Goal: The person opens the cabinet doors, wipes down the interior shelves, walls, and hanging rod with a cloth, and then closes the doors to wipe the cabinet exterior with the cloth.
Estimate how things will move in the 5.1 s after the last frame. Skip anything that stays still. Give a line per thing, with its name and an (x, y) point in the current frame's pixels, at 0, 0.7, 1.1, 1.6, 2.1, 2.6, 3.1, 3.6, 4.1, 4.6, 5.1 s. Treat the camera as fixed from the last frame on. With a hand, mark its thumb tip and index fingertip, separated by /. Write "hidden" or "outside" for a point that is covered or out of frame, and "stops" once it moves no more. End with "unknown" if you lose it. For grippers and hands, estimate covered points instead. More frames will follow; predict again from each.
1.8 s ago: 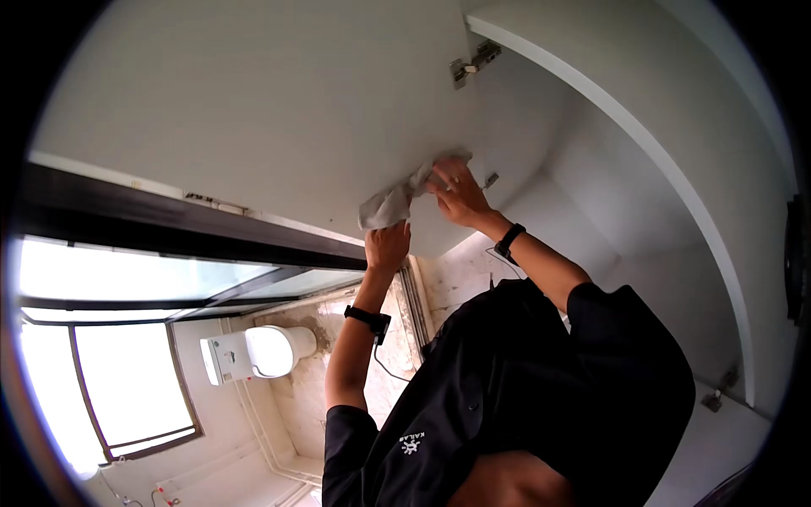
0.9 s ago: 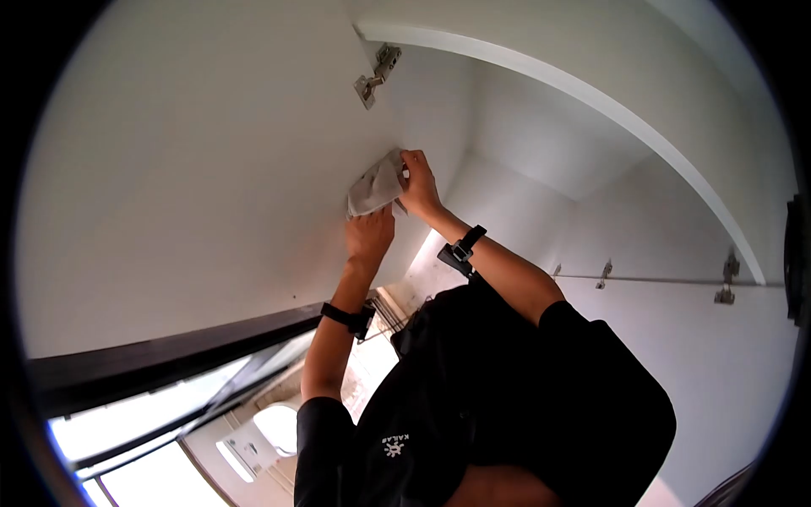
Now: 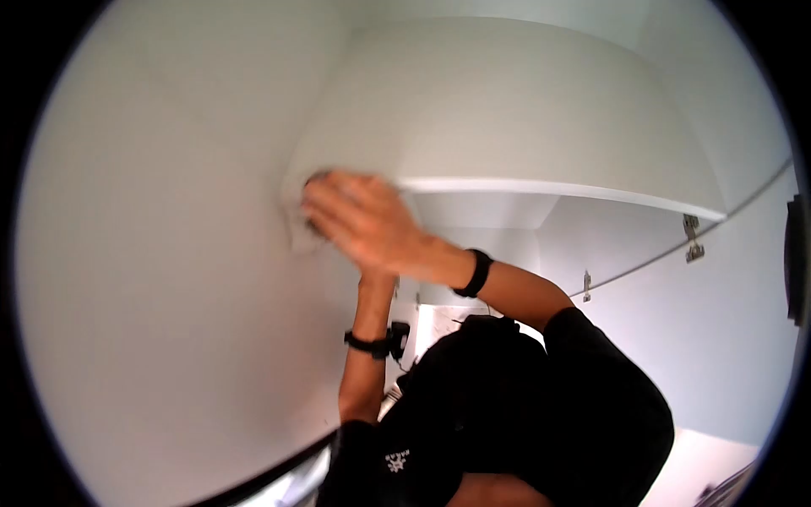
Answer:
gray cleaning cloth: (304, 213) (476, 193) (638, 273) (504, 126) (246, 73) (143, 107) (151, 87) (143, 49) hidden hidden outside
left hand: (401, 211)/(361, 187) (508, 236)/(493, 190) (603, 324)/(674, 310) (401, 311)/(417, 261) (288, 146)/(268, 83) (157, 134)/(148, 127) (170, 66)/(170, 64) (160, 86)/(159, 32) unknown
right hand: (331, 222)/(318, 207) (507, 219)/(508, 205) (683, 313)/(712, 296) (502, 282)/(520, 208) (299, 91)/(240, 43) (157, 115)/(142, 94) (153, 107)/(150, 70) (152, 160)/(162, 109) unknown

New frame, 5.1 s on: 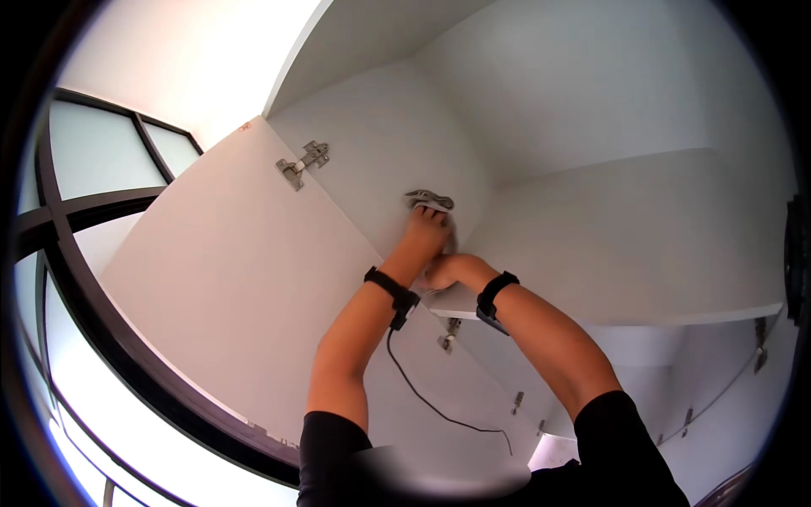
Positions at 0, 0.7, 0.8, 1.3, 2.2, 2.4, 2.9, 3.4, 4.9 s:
gray cleaning cloth: (437, 209) (528, 254) (580, 249) (724, 165) hidden hidden hidden hidden hidden
left hand: (441, 247)/(445, 228) (532, 266)/(545, 244) (573, 258)/(588, 241) unknown
right hand: (424, 287)/(433, 274) (573, 273)/(579, 266) (609, 277)/(618, 269) unknown

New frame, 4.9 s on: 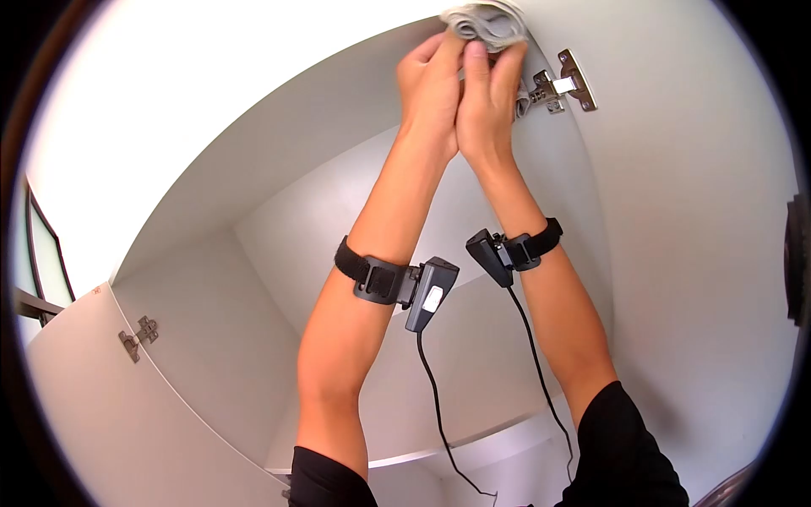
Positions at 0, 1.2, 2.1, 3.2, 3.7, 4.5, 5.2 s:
gray cleaning cloth: (488, 32) (399, 59) (266, 208) (331, 128) (372, 63) (302, 128) (460, 53)
left hand: (456, 31)/(477, 36) (222, 149)/(222, 121) (247, 123)/(246, 111) (193, 220)/(187, 188) (154, 233)/(144, 194) (128, 247)/(113, 208) (111, 221)/(101, 186)
right hand: (464, 47)/(475, 27) (373, 52)/(403, 52) (201, 188)/(218, 171) (318, 121)/(335, 116) (344, 69)/(371, 61) (297, 113)/(309, 110) (443, 41)/(455, 47)

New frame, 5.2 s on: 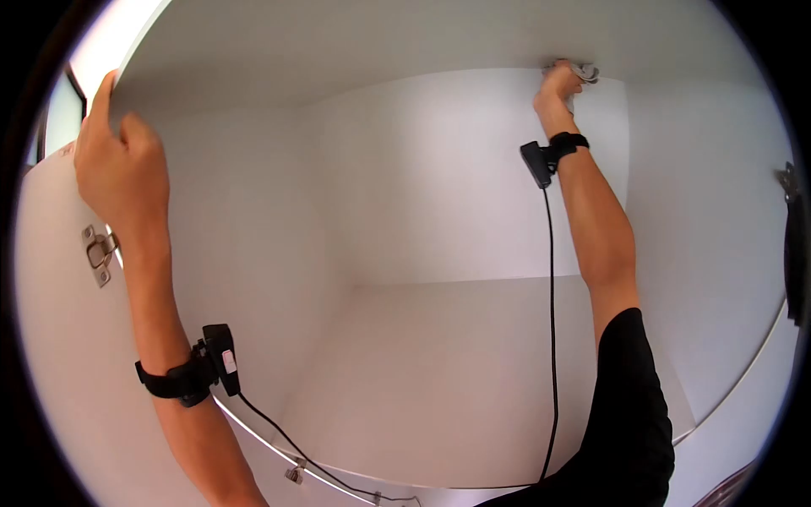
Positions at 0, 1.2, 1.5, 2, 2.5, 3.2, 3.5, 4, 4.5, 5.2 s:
gray cleaning cloth: (578, 76) (499, 112) (578, 128) (408, 92) (294, 113) (603, 111) (642, 97) (415, 207) outside outside
left hand: (126, 122)/(126, 73) (132, 150)/(132, 84) (131, 168)/(131, 110) (141, 147)/(134, 90) (165, 136)/(159, 80) (144, 150)/(147, 95) (143, 148)/(149, 92) (176, 123)/(175, 84) outside/(448, 503) outside
right hand: (569, 57)/(573, 66) (504, 91)/(513, 83) (563, 114)/(576, 115) (387, 92)/(399, 91) (287, 108)/(305, 124) (607, 95)/(605, 95) (624, 79)/(638, 79) (404, 162)/(408, 151) outside outside

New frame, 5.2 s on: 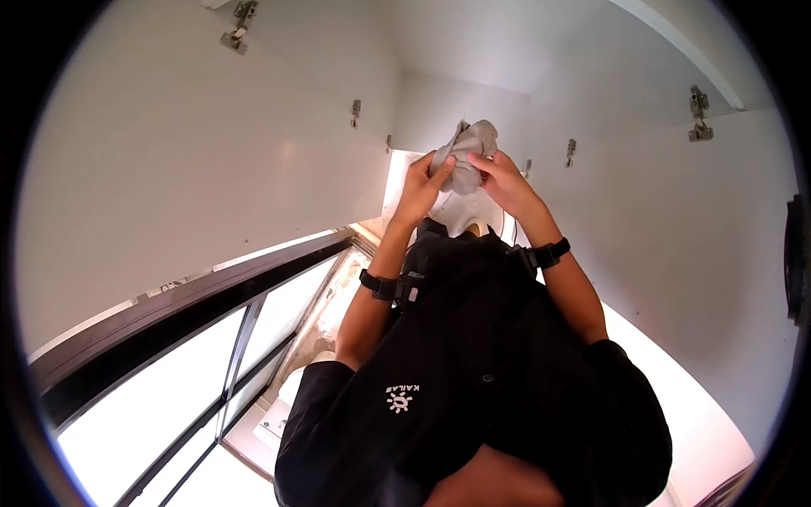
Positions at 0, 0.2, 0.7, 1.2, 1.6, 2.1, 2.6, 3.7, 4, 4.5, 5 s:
gray cleaning cloth: (464, 156) (449, 172) (421, 162) (419, 159) (453, 170) (473, 157) (422, 1) outside outside outside outside
left hand: (457, 160)/(460, 162) (450, 169)/(444, 157) (402, 159)/(408, 155) (416, 175)/(414, 158) (444, 161)/(438, 158) (450, 145)/(441, 140) (422, 16)/outside outside outside outside outside
right hand: (478, 147)/(466, 145) (455, 150)/(459, 139) (438, 154)/(451, 145) (444, 177)/(440, 156) (464, 159)/(469, 158) (478, 134)/(481, 139) outside outside outside outside outside

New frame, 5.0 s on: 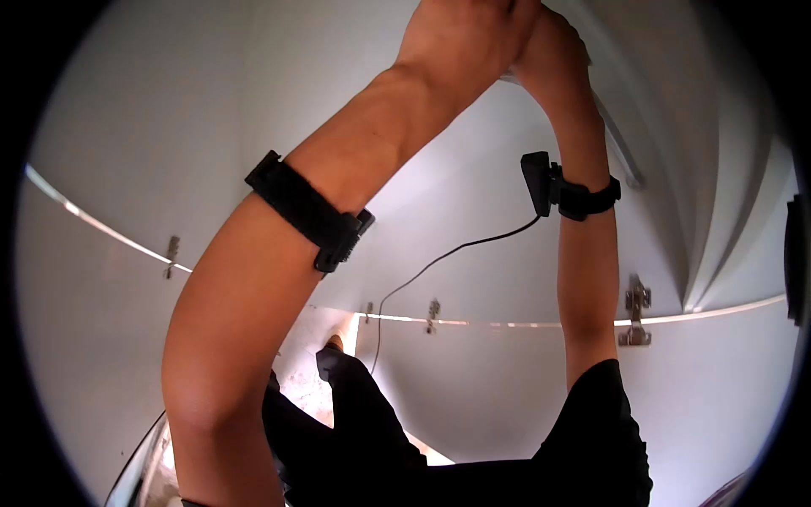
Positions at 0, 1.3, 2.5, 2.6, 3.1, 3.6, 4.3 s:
gray cleaning cloth: (513, 75) hidden (323, 249) (309, 248) (264, 236) (262, 199) (283, 194)
left hand: (510, 29)/(525, 2) (230, 66)/(225, 34) (298, 293)/(297, 284) (295, 291)/(294, 283) (277, 268)/(275, 260) (256, 282)/(253, 274) (264, 278)/(260, 271)
right hand: (504, 34)/(517, 16) (255, 32)/(251, 19) (328, 253)/(328, 243) (314, 257)/(313, 246) (260, 253)/(255, 239) (253, 210)/(255, 197) (277, 199)/(277, 190)

